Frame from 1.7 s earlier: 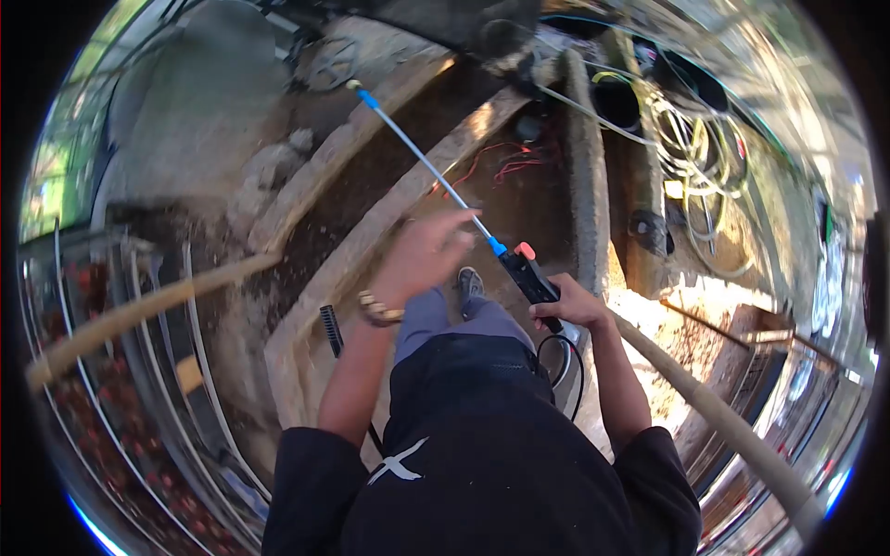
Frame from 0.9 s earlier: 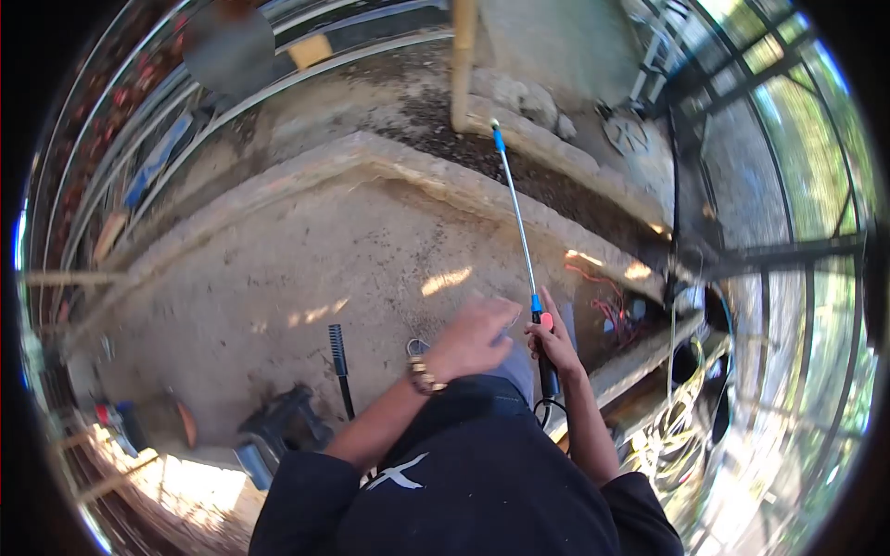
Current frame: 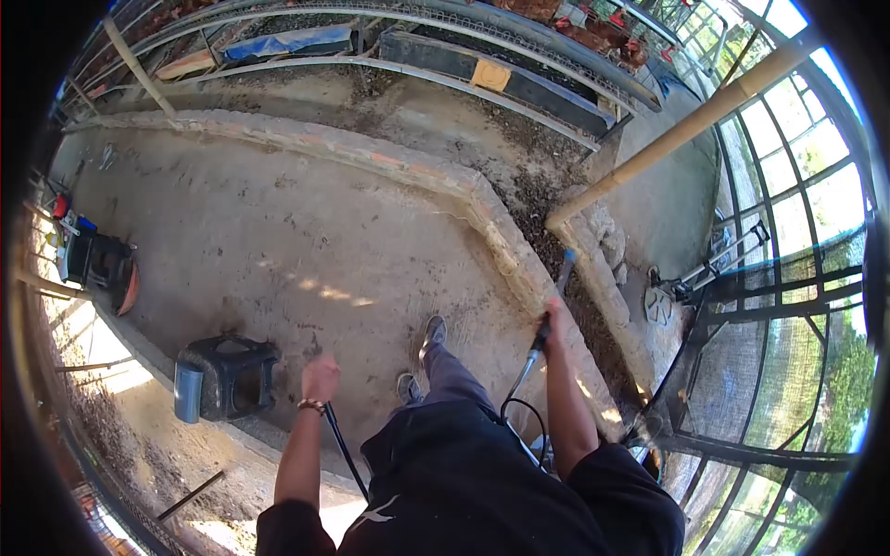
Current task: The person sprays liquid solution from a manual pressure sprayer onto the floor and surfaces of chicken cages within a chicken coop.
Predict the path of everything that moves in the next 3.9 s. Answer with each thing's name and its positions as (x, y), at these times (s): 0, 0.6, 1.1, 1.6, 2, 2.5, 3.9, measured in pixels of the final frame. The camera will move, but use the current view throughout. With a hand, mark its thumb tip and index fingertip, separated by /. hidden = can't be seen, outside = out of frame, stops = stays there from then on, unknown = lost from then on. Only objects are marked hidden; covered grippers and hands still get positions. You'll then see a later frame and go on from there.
spray wand with black grip and blue nozzle: (558, 295) (563, 223) (538, 236) (549, 221) (548, 214) (535, 212) (565, 265)
black sprayer pump lever: (325, 396) (351, 295) (335, 176) (287, 187) (350, 264) (361, 100) (361, 100)
left hand: (333, 365)/(330, 358) (356, 264)/(345, 257) (371, 178)/(370, 175) (287, 182)/(307, 190) (365, 234)/(361, 231) (381, 117)/(384, 119) (490, 115)/(491, 113)
right hand: (547, 305)/(548, 307) (553, 229)/(555, 232) (540, 238)/(536, 248) (547, 229)/(546, 229) (545, 219)/(544, 220) (537, 216)/(534, 218) (572, 263)/(567, 267)

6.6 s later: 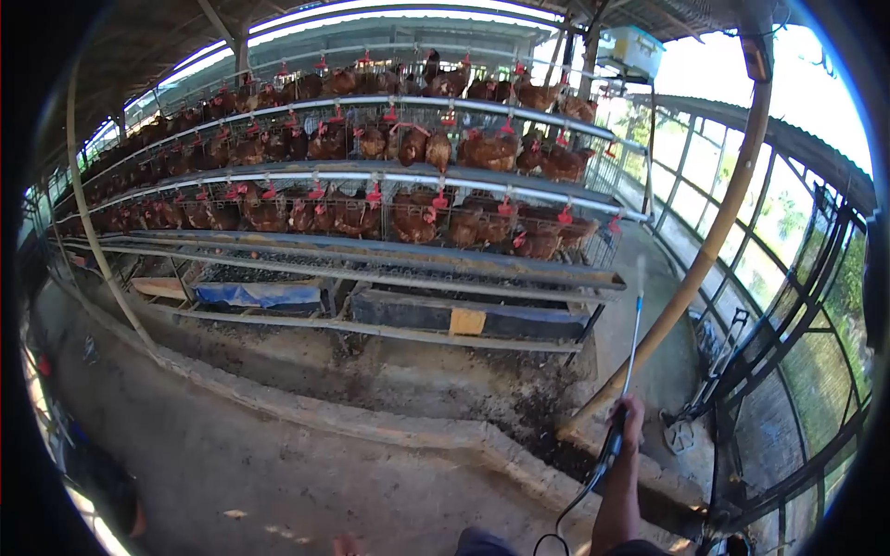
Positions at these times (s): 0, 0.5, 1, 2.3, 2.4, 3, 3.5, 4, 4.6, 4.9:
spray wand with black grip and blue nozzle: (624, 396) (602, 337) (586, 308) (309, 277) (267, 279) (229, 265) (200, 254) (166, 263) (147, 251) (126, 249)
black sprayer pump lever: hidden (334, 516) hidden (161, 434) (192, 456) (167, 455) (134, 427) (110, 404) (96, 369) (90, 351)
left hand: (355, 528)/(351, 530) (335, 480)/(328, 483) (320, 426)/(315, 434) (166, 421)/(163, 425) (194, 441)/(188, 440) (168, 441)/(167, 443) (85, 371)/(90, 375) (114, 397)/(112, 396) (53, 327)/(58, 322) (93, 342)/(93, 343)
right hand: (629, 397)/(621, 403) (603, 334)/(601, 340) (584, 309)/(582, 311) (310, 278)/(310, 282) (269, 281)/(270, 284) (227, 269)/(228, 271) (199, 258)/(197, 261) (165, 265)/(165, 268) (146, 252)/(145, 254) (125, 251)/(125, 253)

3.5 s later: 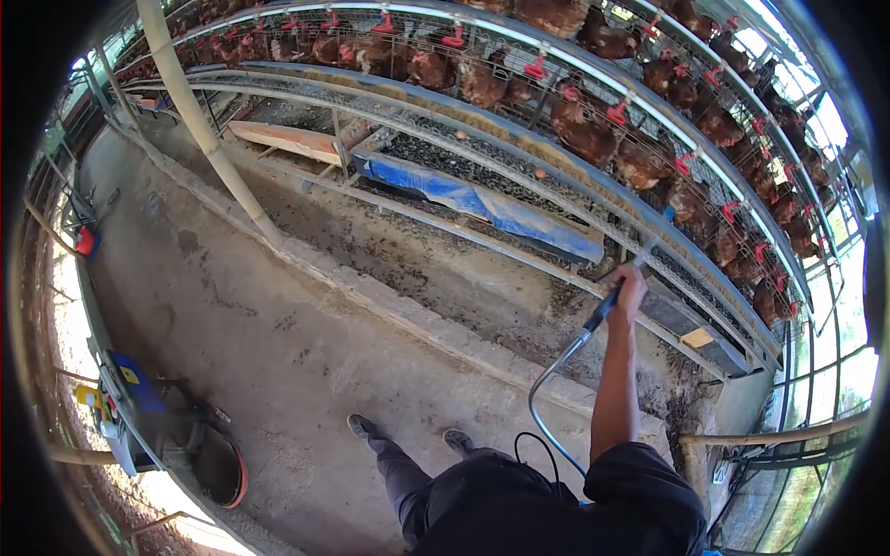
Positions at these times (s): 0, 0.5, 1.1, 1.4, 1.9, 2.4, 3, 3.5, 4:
spray wand with black grip and blue nozzle: (634, 267) (521, 233) (405, 150) (292, 117) (290, 120) (345, 53) (413, 61) (709, 176) (797, 267)
black sprayer pump lever: (363, 502) (274, 450) (219, 386) (192, 346) (182, 332) (160, 369) (260, 388) (305, 357) (451, 399)
left hand: (310, 546)/(315, 533) (269, 425)/(263, 423) (100, 390)/(108, 366) (193, 317)/(190, 315) (182, 297)/(197, 302) (157, 336)/(154, 335) (265, 362)/(266, 361) (323, 352)/(323, 347) (462, 370)/(459, 366)
right hand: (621, 266)/(618, 272) (504, 228)/(500, 235) (391, 149)/(387, 153) (293, 121)/(292, 126) (285, 125)/(284, 130) (356, 47)/(349, 56) (453, 51)/(440, 63) (726, 179)/(717, 188) (800, 266)/(795, 270)

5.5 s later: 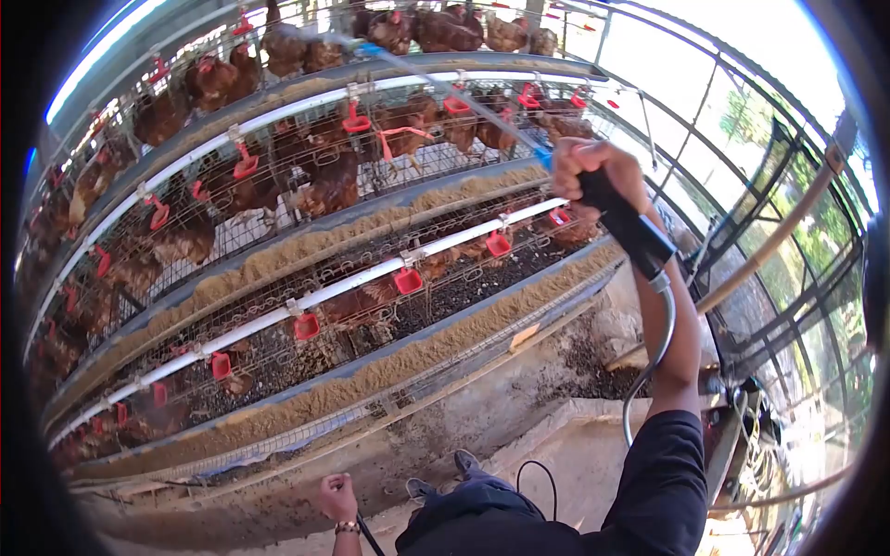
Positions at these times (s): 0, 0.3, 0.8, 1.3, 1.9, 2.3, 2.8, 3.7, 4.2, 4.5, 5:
spray wand with black grip and blue nozzle: (545, 157) (634, 119) (487, 95) (184, 210) (47, 364) hidden hidden hidden hidden hidden hidden
black sprayer pump lever: (352, 512) (373, 519) outside outside outside outside outside hidden hidden hidden hidden
left hand: (345, 478)/(338, 479) (359, 492)/(354, 495) (350, 546)/(347, 549) outside outside outside outside unknown
right hand: (585, 148)/(587, 164) (624, 110)/(628, 125) (479, 94)/(479, 110) (182, 204)/(184, 219) (46, 365)/(49, 369) unknown

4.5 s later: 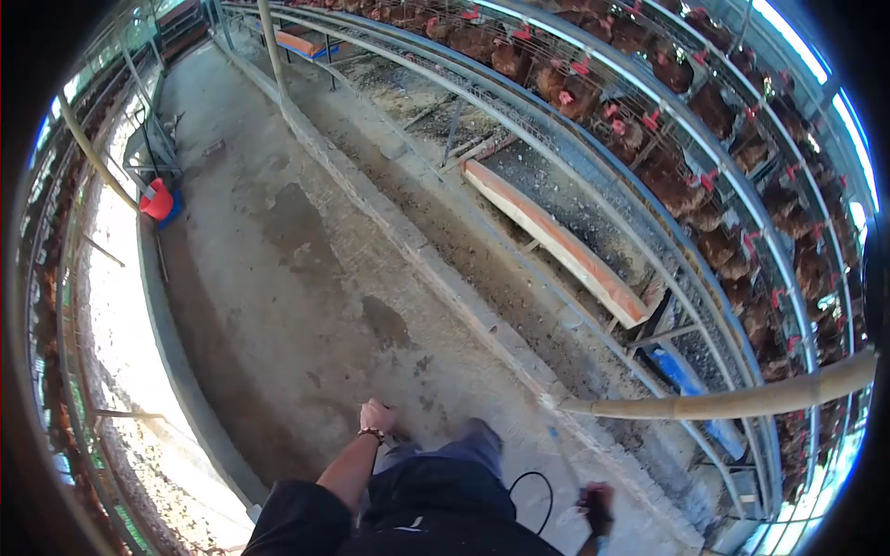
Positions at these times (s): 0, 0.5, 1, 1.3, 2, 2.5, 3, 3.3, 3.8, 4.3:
spray wand with black grip and blue nozzle: (595, 498) (594, 296) (404, 95) (285, 62) (260, 41) outside outside outside outside outside
black sprayer pump lever: (375, 424) (182, 353) (179, 282) (139, 206) (182, 173) (190, 138) (166, 88) (196, 92) (210, 84) (221, 63)
left hand: (391, 405)/(382, 406) (199, 341)/(193, 346) (184, 263)/(181, 272) (149, 199)/(143, 203) (187, 165)/(185, 168) (197, 131)/(194, 134) (173, 85)/(175, 88) (201, 88)/(198, 91) (215, 79)/(212, 82) (227, 60)/(224, 61)
right hand: (597, 485)/(592, 490) (590, 284)/(579, 291) (401, 96)/(399, 98) (283, 67)/(285, 66) (258, 42)/(262, 40) outside outside outside outside outside

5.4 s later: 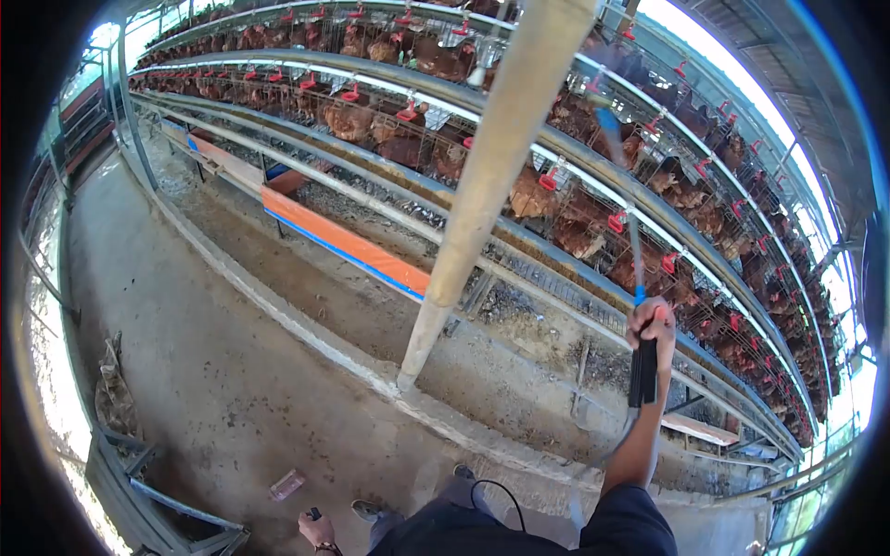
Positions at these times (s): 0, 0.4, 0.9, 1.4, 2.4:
spray wand with black grip and blue nozzle: (640, 296) (650, 388) (587, 378) (493, 420) (189, 196)
black sprayer pump lever: (320, 527) (279, 506) (225, 423) (202, 351) (67, 247)
left hand: (320, 517)/(314, 516) (279, 492)/(273, 490) (229, 406)/(222, 405) (212, 340)/(209, 339) (73, 245)/(74, 249)
right hand: (648, 322)/(651, 319) (648, 367)/(651, 371) (584, 371)/(586, 373) (477, 422)/(481, 423) (190, 196)/(192, 192)

